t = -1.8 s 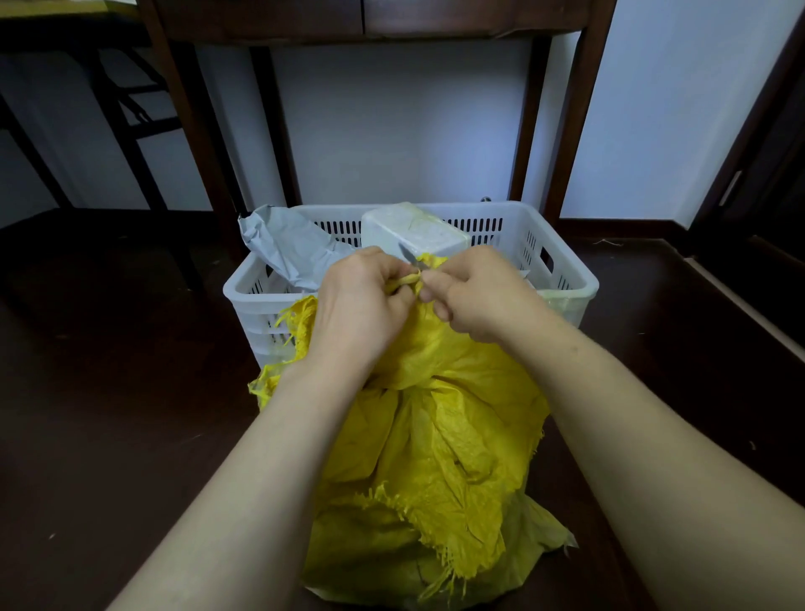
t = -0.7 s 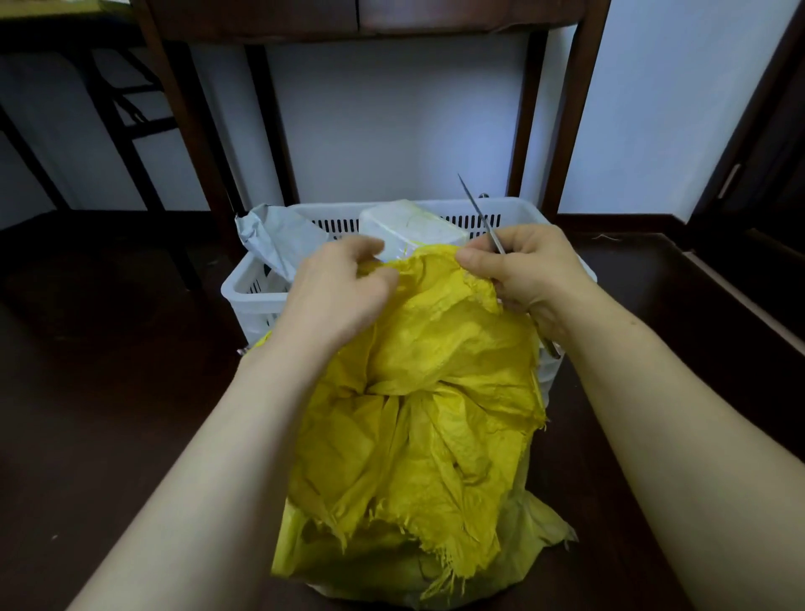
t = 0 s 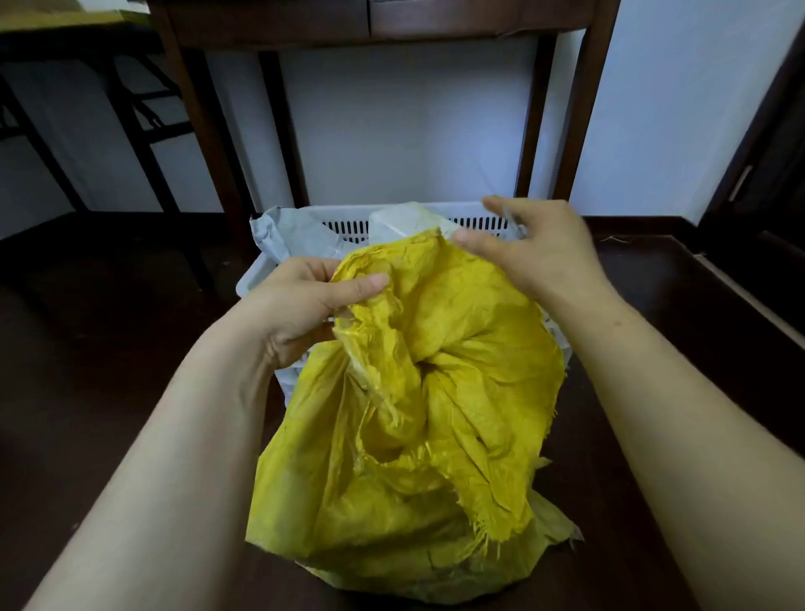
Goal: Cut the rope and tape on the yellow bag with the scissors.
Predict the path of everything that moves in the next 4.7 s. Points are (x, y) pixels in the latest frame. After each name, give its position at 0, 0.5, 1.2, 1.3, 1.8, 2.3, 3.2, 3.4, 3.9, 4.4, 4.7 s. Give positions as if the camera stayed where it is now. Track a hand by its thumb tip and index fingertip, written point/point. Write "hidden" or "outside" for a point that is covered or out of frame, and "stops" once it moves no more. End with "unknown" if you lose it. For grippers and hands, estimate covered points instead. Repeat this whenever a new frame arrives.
yellow woven sack: (413, 422) (401, 422) (434, 445) (434, 448) (430, 445) (432, 445) (425, 440) (445, 431) (420, 423) (425, 388) (429, 406)
slim metal utility knife: (513, 224) (530, 324) (508, 292) (504, 293) (493, 279) (468, 296) (526, 284) (500, 243) (480, 253) (533, 253) (495, 227)
left hand: (386, 288)/(387, 296) (286, 261)/(296, 267) (413, 300)/(418, 301) (414, 300)/(419, 304) (412, 300)/(415, 304) (406, 299)/(408, 304) (423, 309)/(403, 309) (514, 363)/(452, 281) (342, 259)/(322, 276) (428, 262)/(421, 233) (407, 233)/(439, 229)
right hand: (455, 228)/(473, 209) (515, 288)/(489, 302) (502, 259)/(476, 276) (504, 260)/(473, 272) (485, 262)/(459, 290) (458, 298)/(447, 292) (493, 320)/(511, 317) (456, 270)/(481, 273) (453, 303)/(454, 266) (511, 222)/(525, 223) (426, 269)/(442, 229)

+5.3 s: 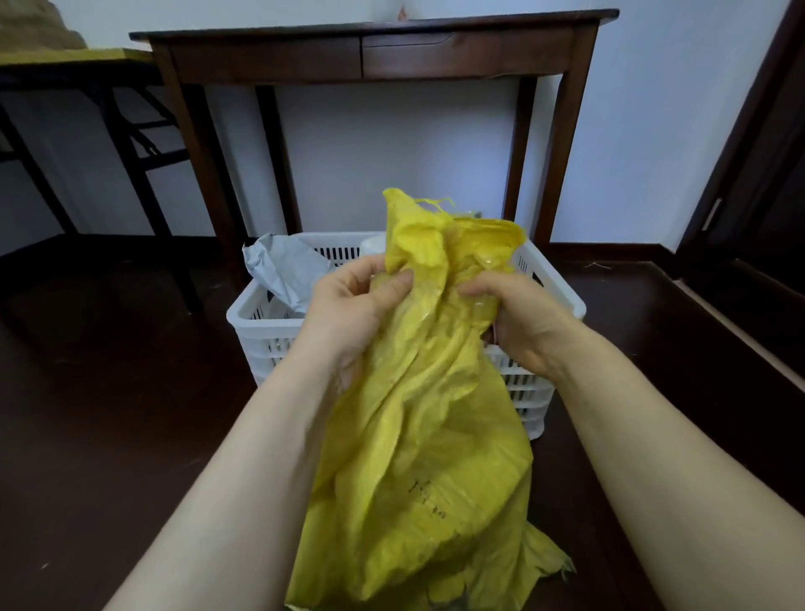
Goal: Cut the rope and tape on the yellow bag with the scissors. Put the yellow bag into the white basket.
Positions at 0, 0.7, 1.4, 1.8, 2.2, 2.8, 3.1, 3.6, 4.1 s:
yellow woven sack: (421, 422) (429, 464) (386, 438) (340, 472) (349, 472) (342, 460) (312, 507) (94, 185) outside
left hand: (414, 279)/(416, 267) (377, 509)/(358, 416) (283, 313)/(285, 321) (358, 354)/(366, 342) (373, 400)/(346, 347) (346, 382)/(335, 380) (286, 462)/(276, 473) (2, 97)/outside outside
right hand: (447, 289)/(437, 275) (504, 322)/(524, 304) (485, 294)/(506, 272) (515, 383)/(530, 366) (497, 400)/(505, 384) (474, 384)/(480, 386) (455, 455)/(482, 454) (414, 128)/(466, 159) outside/(478, 6)

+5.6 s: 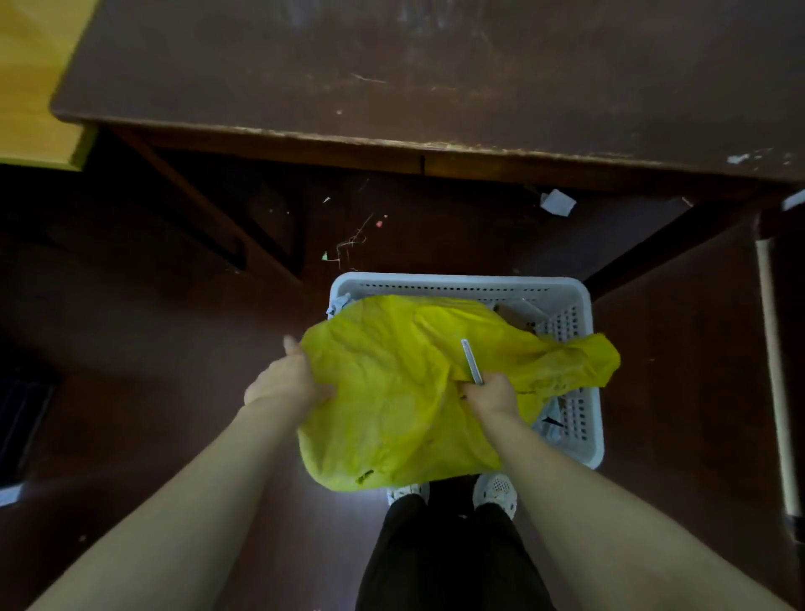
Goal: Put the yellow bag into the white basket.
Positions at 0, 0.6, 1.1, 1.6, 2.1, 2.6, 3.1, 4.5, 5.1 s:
yellow woven sack: (415, 384) (358, 401) (398, 389) (395, 412) (372, 404) (379, 371) (383, 385) (372, 363) (370, 353)
slim metal utility knife: (474, 368) (478, 326) (497, 322) (497, 274) (434, 240) (484, 342) (500, 335) (502, 310) (490, 291)
left hand: (333, 387)/(290, 348) (336, 252)/(307, 296) (459, 315)/(454, 345) (365, 294)/(374, 280) (312, 263)/(321, 247) (294, 283)/(284, 277) (302, 432)/(282, 393) (249, 231)/(240, 256) (244, 205)/(234, 223)
right hand: (462, 386)/(464, 394) (471, 356)/(462, 354) (454, 364)/(460, 327) (427, 302)/(438, 295) (341, 271)/(366, 276) (467, 376)/(468, 341) (486, 364)/(483, 351) (485, 331)/(500, 349) (464, 310)/(489, 327)

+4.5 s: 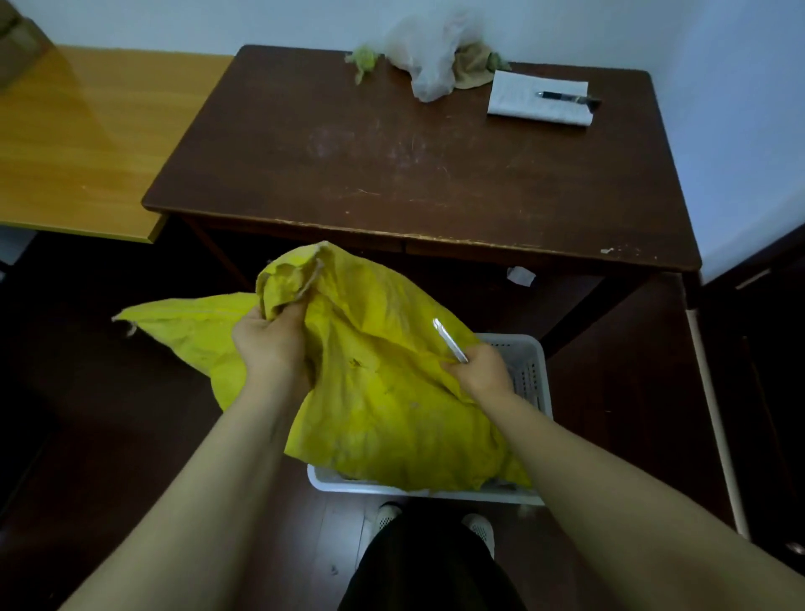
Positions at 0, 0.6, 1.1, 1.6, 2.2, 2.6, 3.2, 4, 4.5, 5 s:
yellow woven sack: (365, 372) (364, 364) (345, 339) (356, 340) (348, 332) (366, 342) (367, 340) (380, 316) (380, 313) (357, 321)
slim metal utility knife: (453, 345) (444, 332) (433, 281) (438, 272) (452, 291) (462, 285) (469, 283) (486, 288) (480, 279) (473, 255)
left hand: (302, 286)/(299, 299) (304, 273)/(305, 281) (258, 239)/(261, 252) (277, 236)/(284, 251) (279, 220)/(290, 236) (305, 217)/(314, 235) (272, 247)/(284, 254) (290, 360)/(295, 386) (291, 364)/(280, 376) (258, 396)/(245, 411)
right hand: (443, 360)/(452, 371) (428, 346)/(443, 355) (414, 300)/(422, 312) (421, 299)/(429, 309) (436, 309)/(449, 324) (446, 308)/(468, 321) (457, 304)/(470, 316) (470, 299)/(467, 310) (482, 294)/(480, 302) (468, 272)/(460, 284)

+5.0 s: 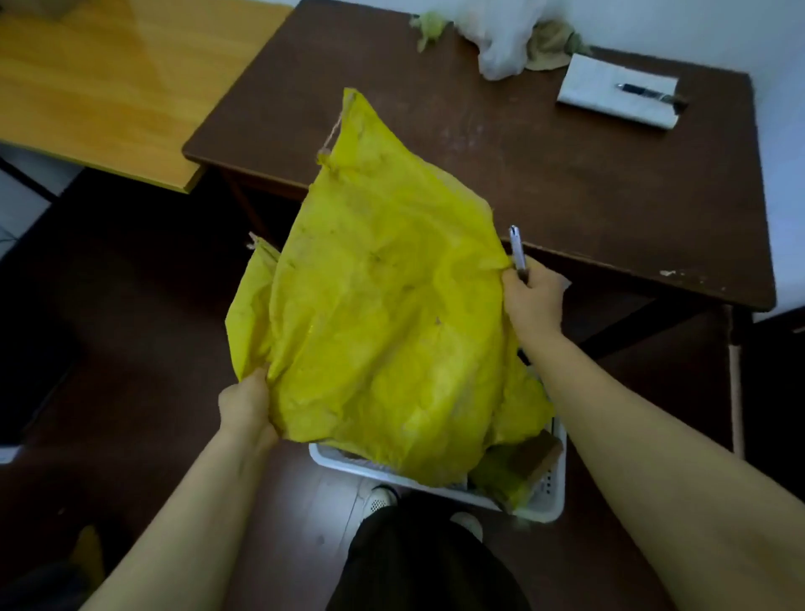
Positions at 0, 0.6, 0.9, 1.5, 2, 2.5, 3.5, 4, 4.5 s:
yellow woven sack: (384, 309) (335, 361) (366, 356) (371, 368) (364, 385) (324, 344) (357, 361) (342, 296) (381, 254)
slim metal utility knife: (519, 258) (404, 306) (471, 375) (479, 366) (467, 367) (465, 366) (474, 301) (471, 294) (522, 282)
left hand: (272, 369)/(257, 381) (409, 387)/(368, 360) (365, 349)/(356, 374) (350, 331)/(327, 338) (308, 330)/(292, 348) (312, 286)/(315, 311) (341, 385)/(254, 372) (272, 236)/(266, 218) (359, 156)/(357, 130)
right hand: (511, 275)/(500, 287) (384, 328)/(383, 316) (451, 403)/(469, 351) (457, 370)/(476, 394) (449, 372)/(476, 394) (449, 372)/(467, 392) (442, 326)/(446, 325) (440, 315)/(457, 341) (480, 303)/(506, 328)

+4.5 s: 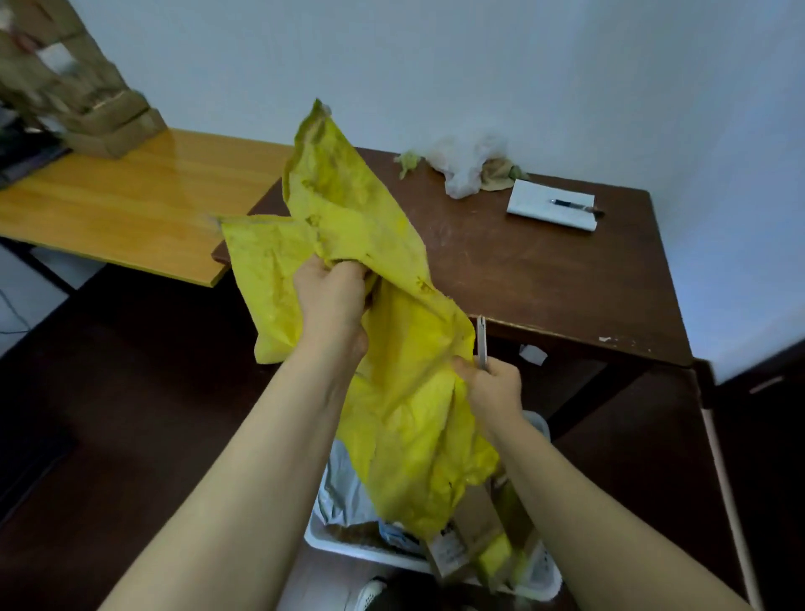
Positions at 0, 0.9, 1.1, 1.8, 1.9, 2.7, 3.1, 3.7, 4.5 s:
yellow woven sack: (377, 328) (412, 390) (423, 392) (446, 363) (457, 347) (476, 361) (427, 365) (418, 432) (474, 440)
slim metal utility knife: (482, 346) (524, 331) (552, 339) (667, 322) (695, 323) (731, 308) (766, 309) outside outside
left hand: (363, 266)/(363, 253) (338, 357)/(312, 355) (323, 345)/(324, 364) (326, 311)/(334, 325) (332, 296)/(340, 311) (352, 290)/(358, 293) (310, 257)/(315, 275) (269, 261)/(258, 236) (321, 215)/(335, 229)
right hand: (453, 364)/(472, 382) (485, 345)/(488, 353) (525, 340)/(540, 366) (628, 312)/(629, 346) (642, 313)/(634, 327) (682, 311)/(675, 328) (717, 298)/(716, 322) (748, 305)/outside (755, 371)/outside

